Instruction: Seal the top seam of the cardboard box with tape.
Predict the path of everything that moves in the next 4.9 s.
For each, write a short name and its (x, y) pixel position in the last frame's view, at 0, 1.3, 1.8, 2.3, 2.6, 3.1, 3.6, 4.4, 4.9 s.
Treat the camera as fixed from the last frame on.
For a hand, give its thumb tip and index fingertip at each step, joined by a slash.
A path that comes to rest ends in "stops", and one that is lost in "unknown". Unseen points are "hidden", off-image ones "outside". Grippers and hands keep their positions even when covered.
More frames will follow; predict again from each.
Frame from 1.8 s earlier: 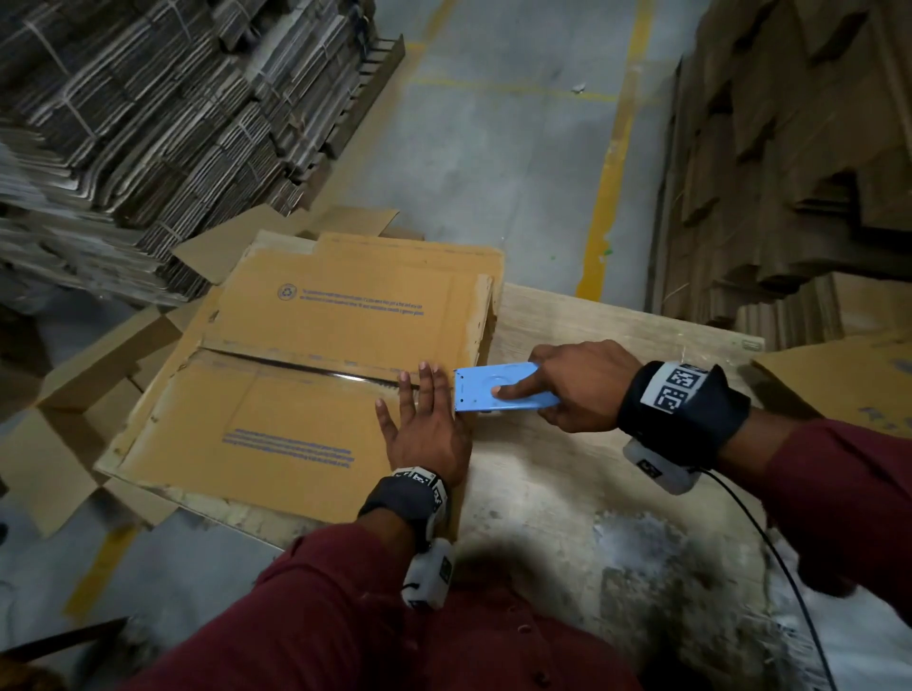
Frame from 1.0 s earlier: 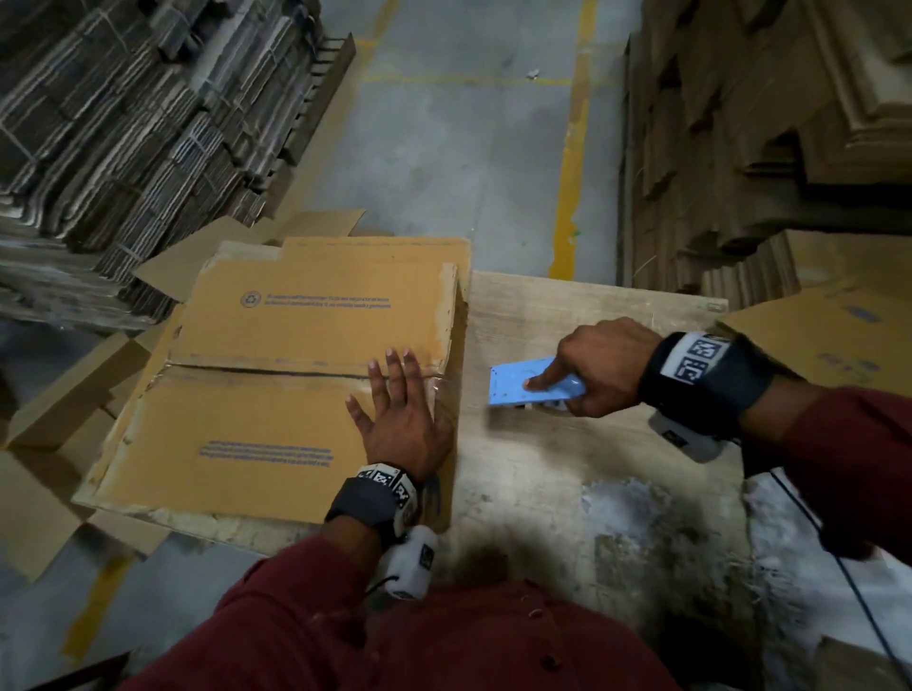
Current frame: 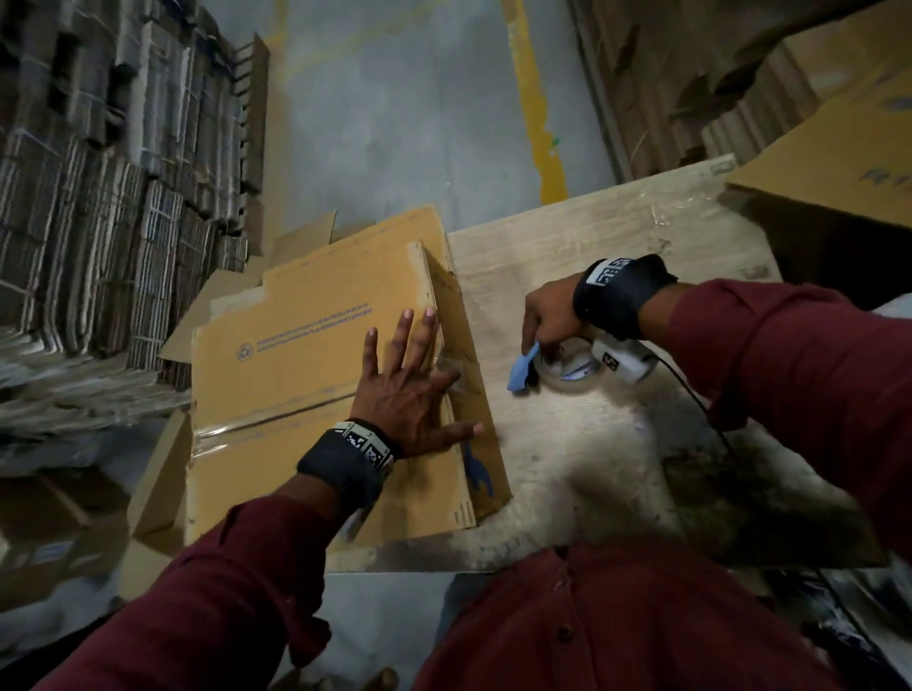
brown cardboard box with printed flaps: (331, 392) (331, 392) (331, 392) (331, 392) (331, 392) (331, 392) (310, 410) (292, 421) (232, 438)
blue tape dispenser with tape roll: (553, 366) (563, 332) stops
left hand: (482, 426)/(456, 374) (452, 403)/(454, 394) (407, 392)/(439, 362) (410, 410)/(438, 365) (414, 414)/(436, 360) (438, 433)/(431, 363) (403, 446)/(380, 381) (372, 459)/(335, 404) (186, 462)/(183, 424)
right hand: (538, 345)/(533, 350) (476, 433)/(465, 358) (478, 392)/(485, 336) (463, 417)/(475, 370) (427, 424)/(441, 358) (422, 439)/(442, 359) (410, 444)/(407, 376) (391, 466)/(400, 388) (201, 501)/(233, 418)

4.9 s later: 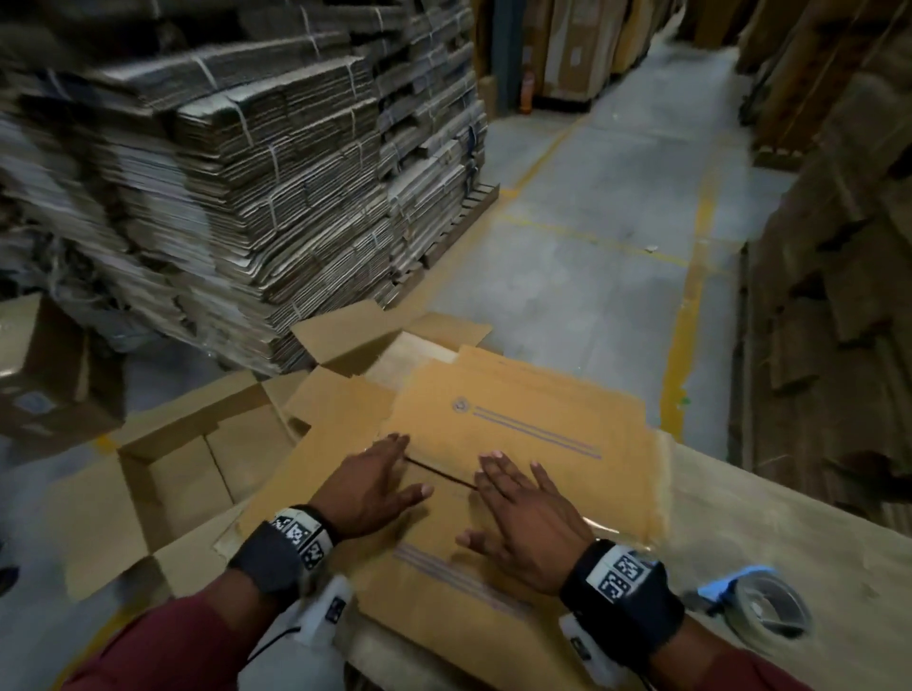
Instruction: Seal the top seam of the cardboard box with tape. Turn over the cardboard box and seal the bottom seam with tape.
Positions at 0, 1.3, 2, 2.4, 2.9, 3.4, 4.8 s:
brown cardboard box with printed flaps: (477, 487) (381, 447) (484, 484) (501, 500) (489, 453) (490, 444) (502, 458)
blue tape dispenser with tape roll: (755, 603) (755, 603) (755, 603) (755, 603) (755, 603) (755, 603) (551, 501)
left hand: (435, 480)/(407, 432) (316, 418)/(357, 431) (516, 413)/(517, 409) (701, 605)/(652, 508) (554, 589)/(551, 504) (540, 576)/(503, 518) (459, 432)/(490, 477)
right hand: (467, 537)/(474, 467) (339, 488)/(387, 433) (593, 480)/(621, 466) (665, 486)/(679, 415) (638, 505)/(664, 463) (689, 602)/(696, 576) (563, 541)/(549, 480)

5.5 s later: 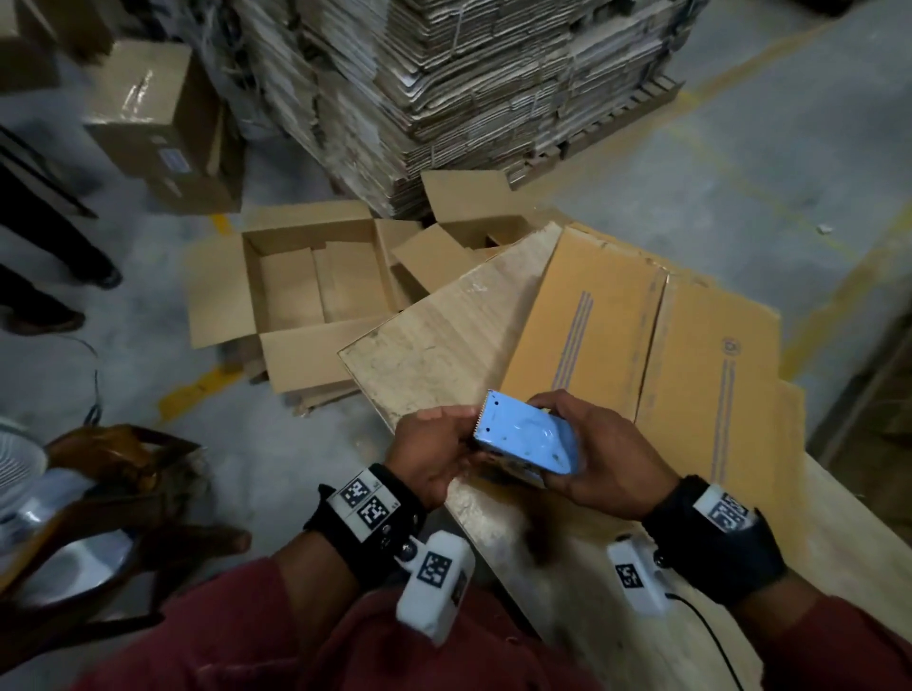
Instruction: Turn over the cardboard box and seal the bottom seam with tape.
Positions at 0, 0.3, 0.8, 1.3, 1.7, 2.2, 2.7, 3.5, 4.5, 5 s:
blue tape dispenser with tape roll: (527, 436) (546, 475) (549, 484) (525, 480) (519, 473) (515, 472) (513, 468) (526, 474) (723, 554) (677, 533)
left hand: (479, 425)/(489, 420) (446, 435)/(444, 430) (477, 431)/(460, 440) (470, 432)/(454, 441) (465, 435)/(452, 442) (476, 423)/(455, 457) (444, 405)/(474, 420) (466, 524)/(495, 442) (491, 523)/(522, 451) (500, 509)/(509, 444)
right hand: (534, 475)/(526, 410) (557, 505)/(545, 428) (562, 504)/(519, 450) (536, 500)/(501, 450) (527, 495)/(495, 444) (526, 494)/(493, 444) (530, 491)/(494, 444) (544, 490)/(501, 443) (729, 574)/(672, 506) (682, 554)/(643, 504)

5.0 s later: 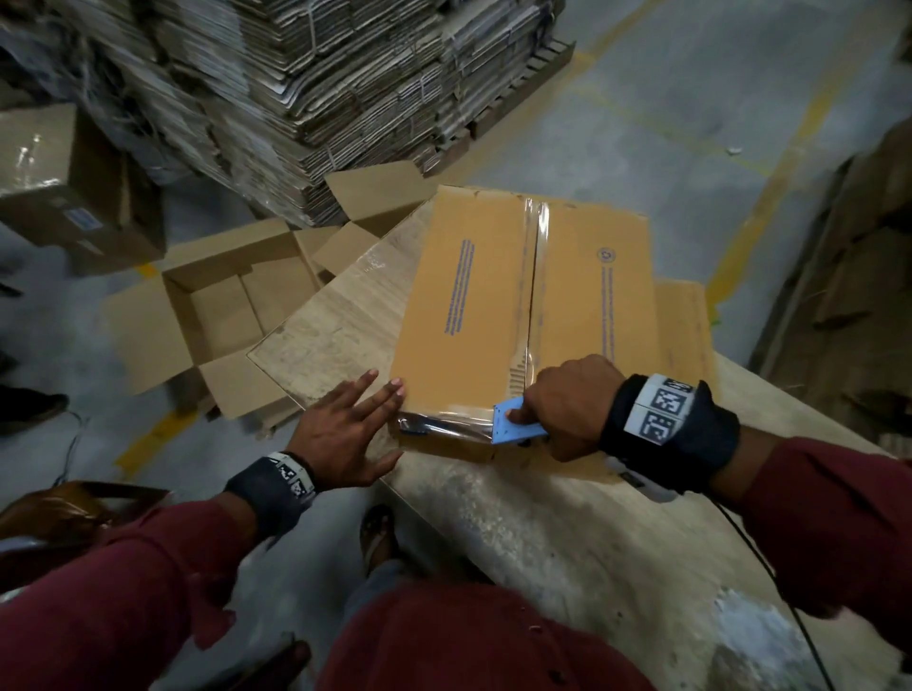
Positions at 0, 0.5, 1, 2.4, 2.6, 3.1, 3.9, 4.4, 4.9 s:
blue tape dispenser with tape roll: (524, 420) (539, 422) (656, 439) (714, 472) (714, 483) (634, 472) (648, 518) (635, 495) (659, 486)
left hand: (398, 452)/(397, 392) (468, 454)/(488, 410) (467, 454)/(484, 403) (525, 475)/(537, 405) (524, 476)/(538, 405) (535, 475)/(540, 409) (587, 486)/(590, 448) (620, 485)/(610, 464) (577, 439)/(599, 438)
right hand: (540, 441)/(512, 410) (561, 440)/(522, 408) (682, 458)/(621, 426) (735, 496)/(678, 454) (727, 508)/(680, 461) (653, 483)/(608, 453) (644, 510)/(640, 490) (636, 503)/(629, 478) (561, 467)/(602, 442)

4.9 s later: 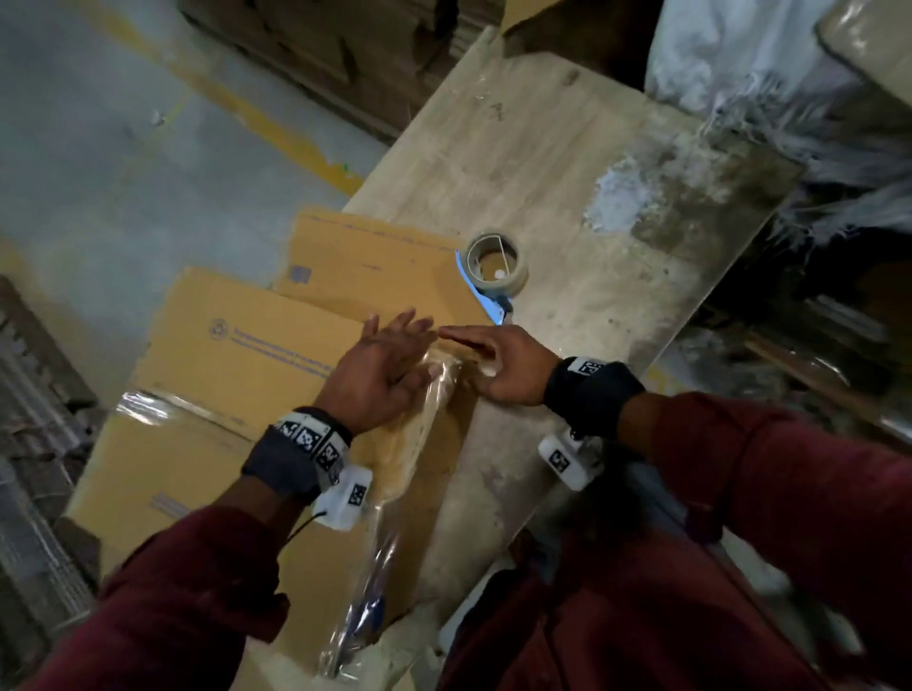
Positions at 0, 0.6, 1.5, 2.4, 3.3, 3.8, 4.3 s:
left hand: (438, 364)/(439, 334) (434, 363)/(435, 326) (434, 362)/(439, 333) (439, 394)/(426, 321) (438, 410)/(410, 319) (404, 453)/(386, 364) (360, 493)/(363, 449)
right hand: (471, 377)/(445, 329) (431, 446)/(447, 373) (461, 357)/(453, 344) (439, 364)/(435, 323) (443, 366)/(420, 348) (445, 377)/(424, 372) (416, 437)/(401, 437)

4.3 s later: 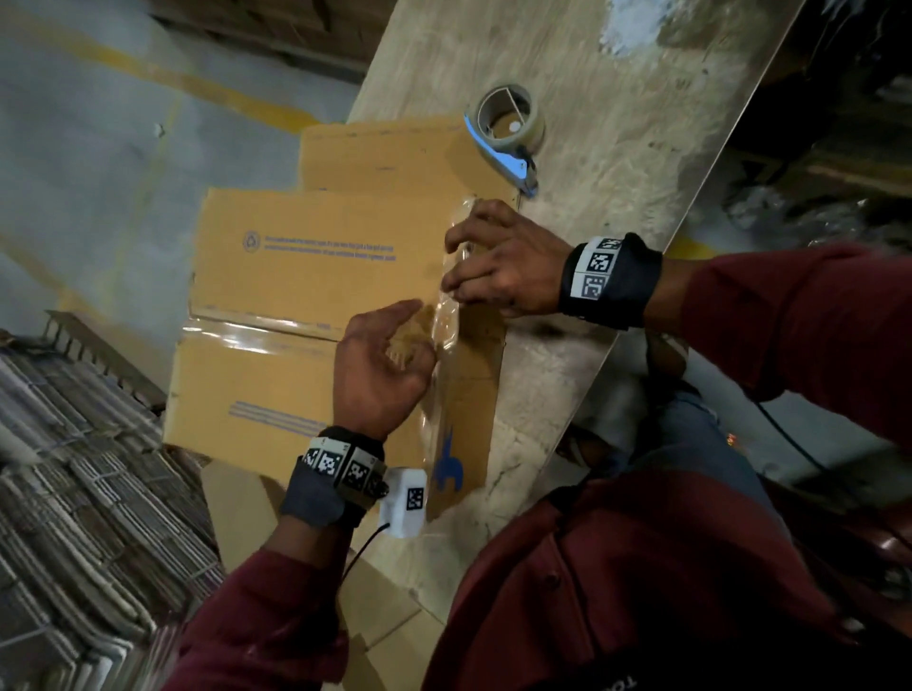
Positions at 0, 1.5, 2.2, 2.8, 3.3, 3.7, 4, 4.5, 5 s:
brown cardboard box with printed flaps: (325, 339) (325, 339) (325, 339) (325, 339) (325, 339) (325, 339) (325, 339) (323, 342) (293, 376)
left hand: (424, 341)/(418, 301) (424, 455)/(409, 439) (420, 516)/(390, 449) (439, 507)/(388, 447) (430, 475)/(393, 459) (430, 498)/(395, 459) (416, 504)/(387, 455) (295, 466)/(275, 475) (243, 465)/(228, 472)
right hand: (469, 286)/(454, 289) (437, 415)/(412, 373) (424, 480)/(401, 439) (432, 496)/(391, 437) (444, 503)/(394, 443) (427, 484)/(395, 434) (421, 486)/(390, 442) (394, 267)/(390, 213) (413, 344)/(414, 298)

